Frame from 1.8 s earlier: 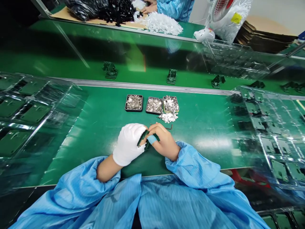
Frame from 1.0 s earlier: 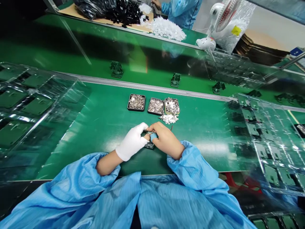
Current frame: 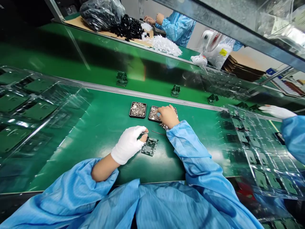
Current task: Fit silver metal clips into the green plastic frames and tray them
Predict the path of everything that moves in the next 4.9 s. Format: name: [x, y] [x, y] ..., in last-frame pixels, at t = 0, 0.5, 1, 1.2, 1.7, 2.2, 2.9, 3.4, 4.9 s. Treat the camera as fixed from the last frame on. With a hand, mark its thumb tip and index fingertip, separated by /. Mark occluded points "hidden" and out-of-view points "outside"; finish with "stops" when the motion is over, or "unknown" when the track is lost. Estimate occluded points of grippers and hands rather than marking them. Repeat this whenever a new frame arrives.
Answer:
green plastic frame: [150, 146] [150, 146] [150, 146] [150, 146] [149, 144] [149, 145] [150, 151] [154, 141] [143, 140]
left hand: [146, 134]/[147, 134] [150, 138]/[149, 138] [150, 142]/[147, 146] [152, 145]/[148, 149] [151, 148]/[151, 137] [150, 147]/[151, 137] [147, 142]/[146, 145] [149, 144]/[147, 128] [140, 148]/[141, 133]
right hand: [160, 114]/[157, 115] [154, 136]/[155, 135] [153, 144]/[152, 145] [152, 147]/[152, 145] [160, 137]/[158, 138] [157, 140]/[154, 141] [154, 145]/[149, 144] [162, 135]/[159, 135] [158, 144]/[152, 144]

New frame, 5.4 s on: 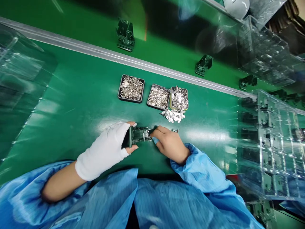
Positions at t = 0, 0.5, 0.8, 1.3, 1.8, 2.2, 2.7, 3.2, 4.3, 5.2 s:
green plastic frame: [139, 135] [138, 135] [144, 138] [141, 140] [146, 152] [146, 152] [145, 151] [144, 150] [151, 129] [64, 5]
thin L-shaped metal tool: [156, 130] [167, 133] [177, 136] [177, 136] hidden hidden hidden hidden hidden [150, 138]
flat silver metal tab: hidden hidden hidden [176, 120] [153, 139] [143, 142] [145, 140] hidden hidden hidden
left hand: [135, 142]/[136, 125] [138, 144]/[133, 127] [141, 152]/[139, 125] [139, 146]/[138, 126] [141, 145]/[140, 133] [140, 144]/[139, 141] [143, 142]/[147, 137] [143, 141]/[146, 138] [140, 141]/[137, 122] [77, 20]/outside
right hand: [157, 139]/[151, 138] [155, 132]/[152, 129] [146, 151]/[144, 147] [183, 122]/[177, 122] [159, 138]/[152, 137] [150, 144]/[145, 144] [151, 143]/[147, 144] [150, 143]/[147, 144] [145, 145]/[149, 121] [157, 135]/[151, 136]

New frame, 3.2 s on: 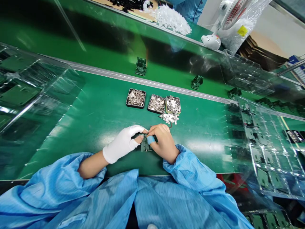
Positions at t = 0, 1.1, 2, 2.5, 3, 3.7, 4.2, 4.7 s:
green plastic frame: [146, 144] [151, 128] [96, 50] [95, 52] stops
green plastic frame: hidden hidden hidden hidden hidden [5, 93] hidden [151, 153]
thin L-shaped metal tool: hidden hidden [150, 137] [150, 136] [153, 134] [154, 135] [164, 134] [164, 134]
left hand: [145, 135]/[147, 134] [142, 133]/[140, 121] [103, 58]/[94, 46] [92, 44]/[69, 24] outside/[6, 54] [15, 102]/[37, 87] [115, 165]/[124, 133] [127, 100]/[127, 102]
right hand: [151, 138]/[148, 138] [147, 138]/[149, 121] [156, 136]/[151, 137] [161, 138]/[152, 137] [164, 136]/[155, 134] [160, 131]/[158, 133] [135, 159]/[136, 127] [141, 153]/[136, 129]

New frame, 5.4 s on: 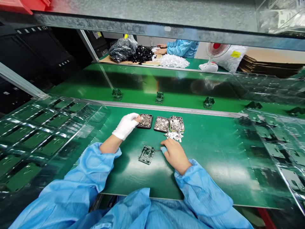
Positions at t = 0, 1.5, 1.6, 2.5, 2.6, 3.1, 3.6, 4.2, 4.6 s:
thin L-shaped metal tool: [159, 151] [158, 151] [157, 151] [157, 151] [157, 151] [156, 151] [173, 146] stops
left hand: [141, 118]/[140, 122] [147, 124]/[145, 129] [142, 119]/[141, 124] [160, 147]/[156, 151] [159, 147]/[155, 152] [151, 154]/[151, 146] [148, 156]/[149, 146] [153, 160]/[152, 150] [154, 161]/[152, 149]
right hand: [164, 148]/[161, 146] [162, 145]/[164, 145] [162, 145]/[163, 145] [159, 149]/[160, 147] [159, 149]/[159, 148] [159, 152]/[160, 152] [162, 147]/[162, 148] [158, 155]/[155, 156] [158, 155]/[155, 155]

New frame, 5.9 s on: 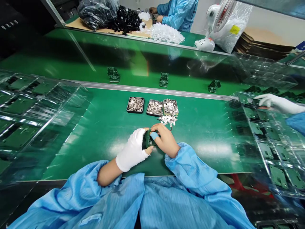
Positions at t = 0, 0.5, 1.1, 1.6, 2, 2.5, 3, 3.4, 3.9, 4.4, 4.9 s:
green plastic frame: [148, 140] [143, 140] [143, 140] [143, 140] [143, 140] [145, 139] [141, 135] [142, 136] [142, 143] [145, 132] [140, 134]
small silver metal clip: hidden hidden hidden [152, 112] [141, 130] [152, 128] [146, 128] hidden hidden hidden hidden
left hand: [152, 144]/[149, 131] [133, 115]/[133, 110] [136, 122]/[137, 119] [136, 122]/[138, 121] [141, 130]/[140, 134] [145, 144]/[148, 130] [143, 138]/[144, 127] [145, 140]/[144, 126] [139, 134]/[139, 138] [140, 133]/[138, 120] [137, 140]/[135, 127]
right hand: [153, 134]/[150, 133] [160, 110]/[156, 110] [159, 108]/[155, 109] [153, 112]/[151, 112] [141, 132]/[141, 130] [153, 126]/[154, 127] [149, 131]/[147, 133] [151, 131]/[147, 131] [146, 137]/[141, 137] [156, 129]/[152, 129] [158, 131]/[152, 131]

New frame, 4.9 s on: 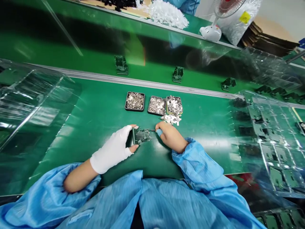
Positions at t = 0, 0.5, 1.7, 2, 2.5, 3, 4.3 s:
green plastic frame: [142, 135] [142, 135] [141, 138] [143, 142] stops
thin L-shaped metal tool: [152, 130] [152, 131] [170, 130] [170, 130] hidden hidden hidden
flat silver metal tab: hidden hidden hidden [170, 123] [153, 132] [147, 133] hidden
left hand: [138, 143]/[136, 128] [138, 143]/[137, 127] [144, 148]/[142, 125] [145, 149]/[147, 131] [144, 137]/[144, 130] [140, 134]/[143, 128] [129, 125]/[125, 114]
right hand: [160, 132]/[154, 131] [159, 136]/[151, 135] [149, 146]/[144, 144] [174, 123]/[171, 124] [157, 132]/[155, 134] [153, 134]/[149, 136] [154, 133]/[150, 126]

